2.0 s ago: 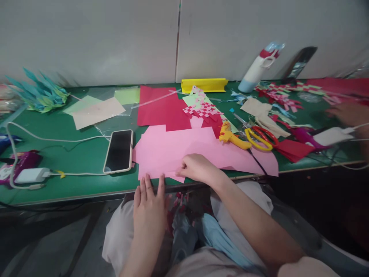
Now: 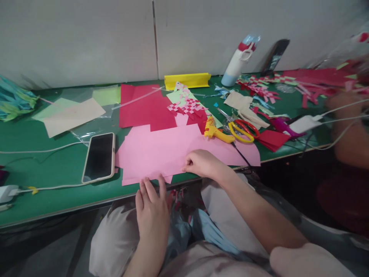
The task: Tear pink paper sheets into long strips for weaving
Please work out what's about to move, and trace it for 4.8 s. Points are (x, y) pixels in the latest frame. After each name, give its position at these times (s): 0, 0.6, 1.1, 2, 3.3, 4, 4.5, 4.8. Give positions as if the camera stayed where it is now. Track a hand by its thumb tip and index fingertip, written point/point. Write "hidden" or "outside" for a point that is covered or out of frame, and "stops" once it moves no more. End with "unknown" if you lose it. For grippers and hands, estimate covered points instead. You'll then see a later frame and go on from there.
left hand: (167, 193)/(162, 175) (171, 193)/(172, 172) (164, 193)/(155, 175) (184, 189)/(173, 171) (189, 185)/(192, 166) (200, 186)/(199, 167) (203, 185)/(204, 165) (204, 185)/(204, 164)
right hand: (183, 170)/(189, 170) (184, 170)/(188, 169) (184, 171)/(189, 170) (184, 170)/(190, 170) (202, 165)/(208, 165) (208, 164)/(212, 163) (224, 166)/(217, 163) (222, 184)/(210, 166)

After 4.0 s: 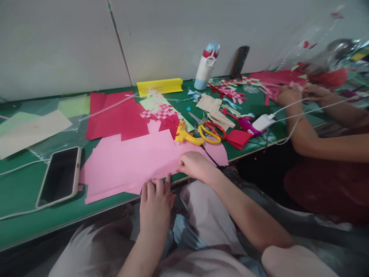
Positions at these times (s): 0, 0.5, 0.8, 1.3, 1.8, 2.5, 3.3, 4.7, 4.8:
left hand: (170, 193)/(168, 174) (173, 192)/(173, 171) (174, 191)/(173, 171) (174, 191)/(175, 172) (174, 191)/(177, 171) (172, 190)/(171, 173) (159, 196)/(156, 180) (121, 213)/(112, 195) (115, 215)/(106, 197)
right hand: (178, 170)/(182, 168) (189, 171)/(184, 168) (190, 188)/(179, 172) (192, 188)/(182, 170) (194, 186)/(184, 168) (190, 186)/(182, 169) (180, 191)/(170, 174) (190, 185)/(183, 171) (190, 185)/(183, 171)

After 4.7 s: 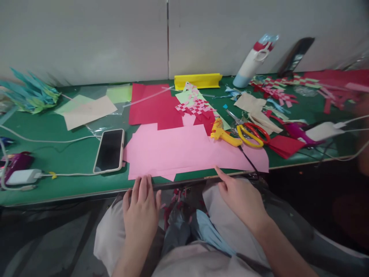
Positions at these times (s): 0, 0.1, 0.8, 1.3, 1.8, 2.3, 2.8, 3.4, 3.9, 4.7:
pink rectangular paper sheet: (172, 150) (172, 150) (169, 153) (172, 163) (207, 238) outside outside outside (265, 245) (229, 251)
left hand: (158, 193)/(151, 176) (153, 193)/(146, 176) (138, 192)/(133, 178) (126, 202)/(122, 184) (118, 276)/(119, 218) outside outside outside/(169, 250) (176, 242)/(172, 218) (200, 248)/(195, 252)
right hand: (224, 184)/(217, 168) (224, 183)/(216, 168) (198, 176)/(192, 166) (186, 181)/(187, 182) (250, 199)/(238, 198) outside outside outside (273, 233)/(257, 227) (239, 238)/(228, 237)

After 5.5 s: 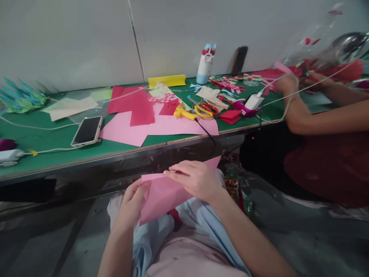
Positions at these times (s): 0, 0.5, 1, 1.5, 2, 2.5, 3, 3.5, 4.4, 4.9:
pink rectangular paper sheet: (177, 191) (172, 187) (165, 189) (161, 190) (160, 195) (168, 186) (175, 193) (175, 191) (175, 193) (176, 188)
left hand: (149, 182)/(152, 183) (145, 179)/(149, 181) (136, 179)/(140, 180) (121, 180)/(124, 181) unknown
right hand: (174, 174)/(165, 173) (177, 176)/(171, 169) (190, 173)/(187, 174) (207, 166)/(202, 168) (203, 169)/(198, 153) (166, 177)/(161, 174) (165, 176)/(166, 177) (165, 174)/(161, 177) (168, 172)/(164, 176) (167, 171)/(164, 175)

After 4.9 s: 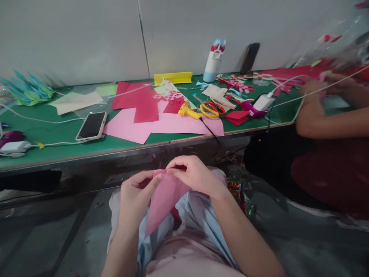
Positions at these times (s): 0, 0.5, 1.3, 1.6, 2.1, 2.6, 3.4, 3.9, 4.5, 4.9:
pink rectangular paper sheet: (178, 189) (179, 193) (175, 193) (174, 186) (177, 195) (172, 183) (174, 192) (168, 194) (169, 202) (170, 193)
left hand: (163, 176)/(161, 172) (160, 176)/(159, 175) (160, 182)/(160, 183) (157, 183)/(158, 185) (157, 184)/(157, 186) (158, 178)/(160, 182) (159, 173)/(159, 180) (158, 175)/(158, 182) (157, 177)/(157, 184) (138, 168)/(137, 168)
right hand: (169, 170)/(166, 174) (168, 174)/(163, 176) (172, 178)/(167, 180) (174, 178)/(172, 179) (174, 178)/(172, 181) (173, 173)/(170, 174) (170, 168)/(167, 173) (175, 171)/(170, 173) (172, 172)/(169, 177) (182, 161)/(178, 163)

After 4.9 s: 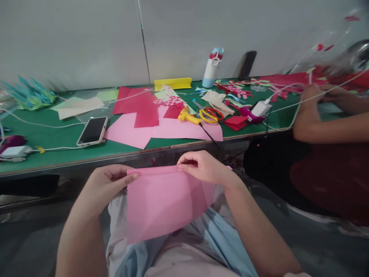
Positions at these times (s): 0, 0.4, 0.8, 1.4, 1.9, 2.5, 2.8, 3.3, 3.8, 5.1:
pink rectangular paper sheet: (170, 199) (165, 190) (169, 199) (168, 204) (169, 202) (166, 213) (169, 214) (164, 210) (163, 217) (163, 215)
left hand: (138, 174)/(137, 174) (143, 176)/(142, 175) (146, 178)/(145, 177) (151, 182)/(151, 182) (153, 186)/(154, 186) (153, 190)/(154, 197) (156, 190)/(154, 200) (152, 192)/(149, 201) (158, 191)/(158, 199) (164, 188)/(162, 197)
right hand: (181, 167)/(178, 169) (164, 173)/(164, 177) (167, 176)/(167, 181) (163, 182)/(165, 187) (163, 184)/(160, 188) (167, 185)/(164, 190) (171, 183)/(168, 189) (175, 182)/(174, 185) stops

